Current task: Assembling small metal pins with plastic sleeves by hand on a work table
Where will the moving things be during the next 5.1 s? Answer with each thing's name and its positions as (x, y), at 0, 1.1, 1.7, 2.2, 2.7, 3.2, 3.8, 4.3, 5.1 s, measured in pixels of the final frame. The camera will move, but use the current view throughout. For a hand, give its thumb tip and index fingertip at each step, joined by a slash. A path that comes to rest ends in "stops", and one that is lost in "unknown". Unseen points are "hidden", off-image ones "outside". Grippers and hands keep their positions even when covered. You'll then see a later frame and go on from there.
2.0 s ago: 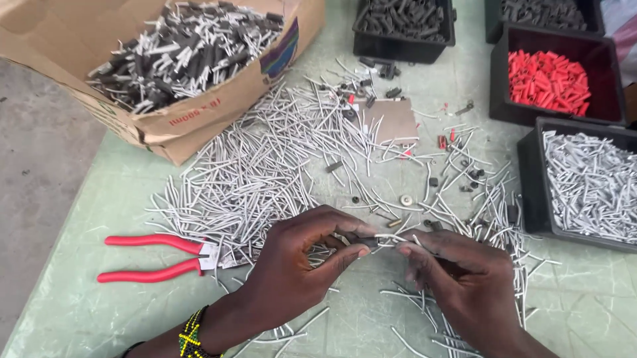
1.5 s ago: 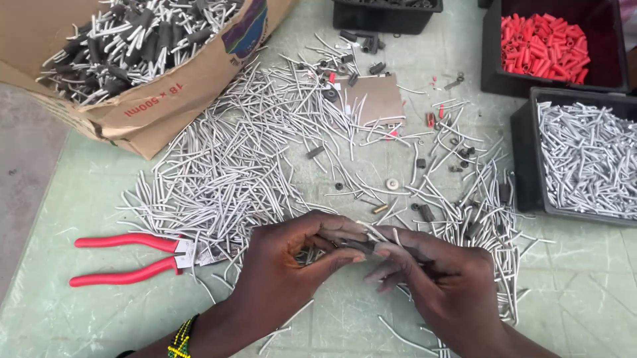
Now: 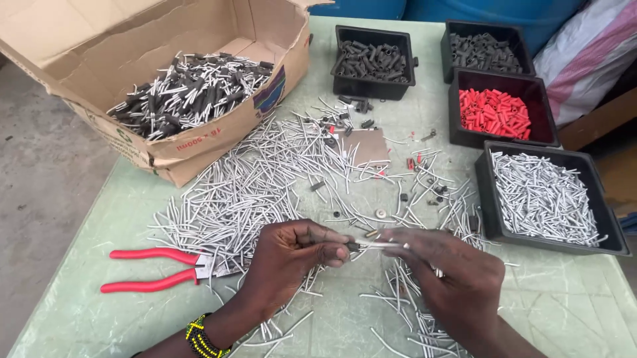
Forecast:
handful of metal pins: (392, 245) (401, 236) (410, 227) (386, 239) (379, 245) (373, 251) (387, 255) (389, 256) (385, 242)
right hand: (396, 247)/(388, 241) (390, 252)/(378, 250) (405, 240)/(393, 232) (408, 249)/(388, 225) (400, 264)/(360, 236) (388, 260)/(371, 236) (398, 254)/(377, 244) (399, 252)/(385, 245) (413, 252)/(386, 248)

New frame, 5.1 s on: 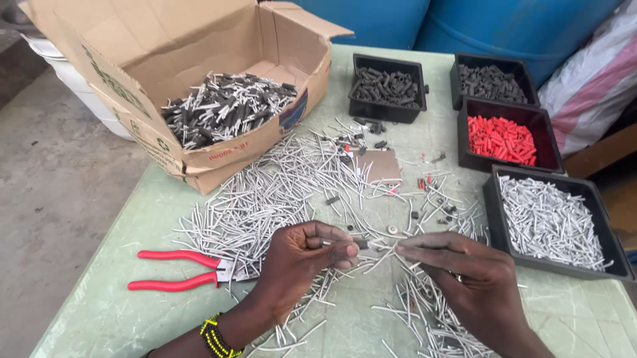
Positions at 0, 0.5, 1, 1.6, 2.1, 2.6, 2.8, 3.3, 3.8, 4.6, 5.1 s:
black sleeve with metal pins: (360, 244) (372, 263) (362, 248) (370, 254) (361, 243) (358, 241) (357, 240) (364, 248) (365, 252) (367, 257) (368, 262)
handful of metal pins: (400, 249) (388, 274) hidden hidden hidden (381, 258) (383, 255) (392, 248) (390, 253) (391, 258) (384, 264)
left hand: (355, 248)/(350, 241) (369, 268)/(370, 260) (355, 246)/(359, 238) (365, 255)/(365, 249) (355, 244)/(356, 239) (351, 244)/(352, 235) (352, 242)/(353, 236) (359, 248)/(360, 243) (361, 256)/(361, 247) (363, 260)/(361, 251) (370, 269)/(365, 256)
right hand: (426, 259)/(401, 254) (398, 268)/(382, 263) (420, 264)/(395, 231) (413, 257)/(392, 248) (386, 283)/(389, 268) (392, 288)/(393, 279) (401, 277)/(402, 261) (420, 253)/(405, 250) (407, 264)/(397, 257) (410, 274)/(401, 268) (389, 275)/(387, 271)

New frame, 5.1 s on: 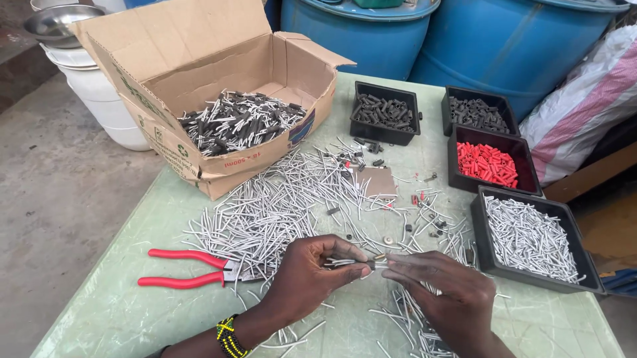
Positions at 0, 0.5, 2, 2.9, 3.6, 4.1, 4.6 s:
black plastic tray of black sleeves: (384, 113) (384, 113) (384, 113) (384, 113) (385, 117) (394, 122) (387, 105)
heap of black plastic sleeves: (383, 112) (383, 112) (383, 112) (383, 112) (388, 115) (393, 135) (380, 168)
left hand: (370, 272)/(365, 260) (365, 266)/(357, 257) (347, 245)/(362, 242) (407, 187)/(395, 199) (368, 95)/(353, 96) (369, 114)/(357, 96) (366, 96)/(347, 83)
right hand: (388, 275)/(386, 271) (378, 276)/(375, 258) (386, 302)/(364, 297) (407, 274)/(403, 258) (377, 294)/(374, 282) (380, 295)/(375, 286) (375, 302)/(371, 289)

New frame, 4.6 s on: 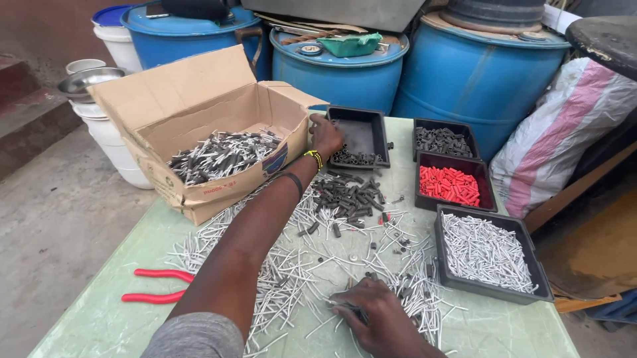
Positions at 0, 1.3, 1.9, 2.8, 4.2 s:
left hand: (339, 131)/(322, 121) (257, 241)/(265, 219) (286, 201)/(289, 184) (282, 220)/(310, 207) (312, 258)/(332, 262)
right hand: (332, 312)/(330, 300) (359, 289)/(353, 283) (400, 245)/(388, 253) (380, 255)/(377, 284) unknown

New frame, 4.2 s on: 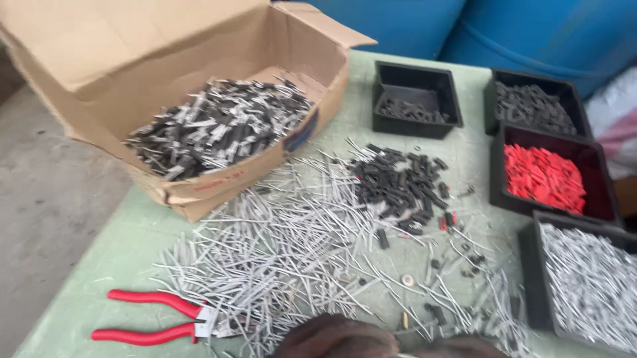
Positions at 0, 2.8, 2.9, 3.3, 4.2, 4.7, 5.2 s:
black sleeve with metal pins: hidden hidden hidden (396, 353) (383, 357) outside outside
handful of metal pins: hidden hidden hidden (418, 356) outside outside outside
left hand: (369, 351)/(396, 344) outside outside outside/(393, 342) outside/(389, 351) outside outside

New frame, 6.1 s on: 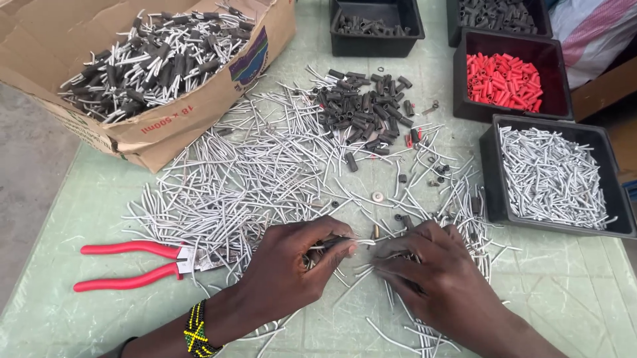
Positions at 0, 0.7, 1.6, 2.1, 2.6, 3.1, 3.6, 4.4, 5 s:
black sleeve with metal pins: (336, 242) (343, 253) (358, 263) (373, 270) (366, 273) (361, 247) (370, 259) (352, 268) (352, 271)
handful of metal pins: hidden (444, 270) (448, 279) (440, 282) (434, 278) (411, 262) (419, 258) (453, 293) (433, 292)
left hand: (351, 246)/(350, 237) (361, 255)/(354, 243) (370, 270)/(368, 248) (349, 268)/(373, 273) (362, 273)/(372, 265) (357, 248)/(363, 253) (367, 262)/(377, 266) (373, 282)/(382, 265) (363, 279)/(378, 255)
right hand: (377, 274)/(372, 263) (401, 258)/(402, 247) (404, 267)/(401, 256) (389, 279)/(396, 267) (385, 284)/(395, 253) (423, 264)/(445, 253) (426, 259)/(453, 261) (404, 274)/(411, 275) (392, 286)/(388, 280)

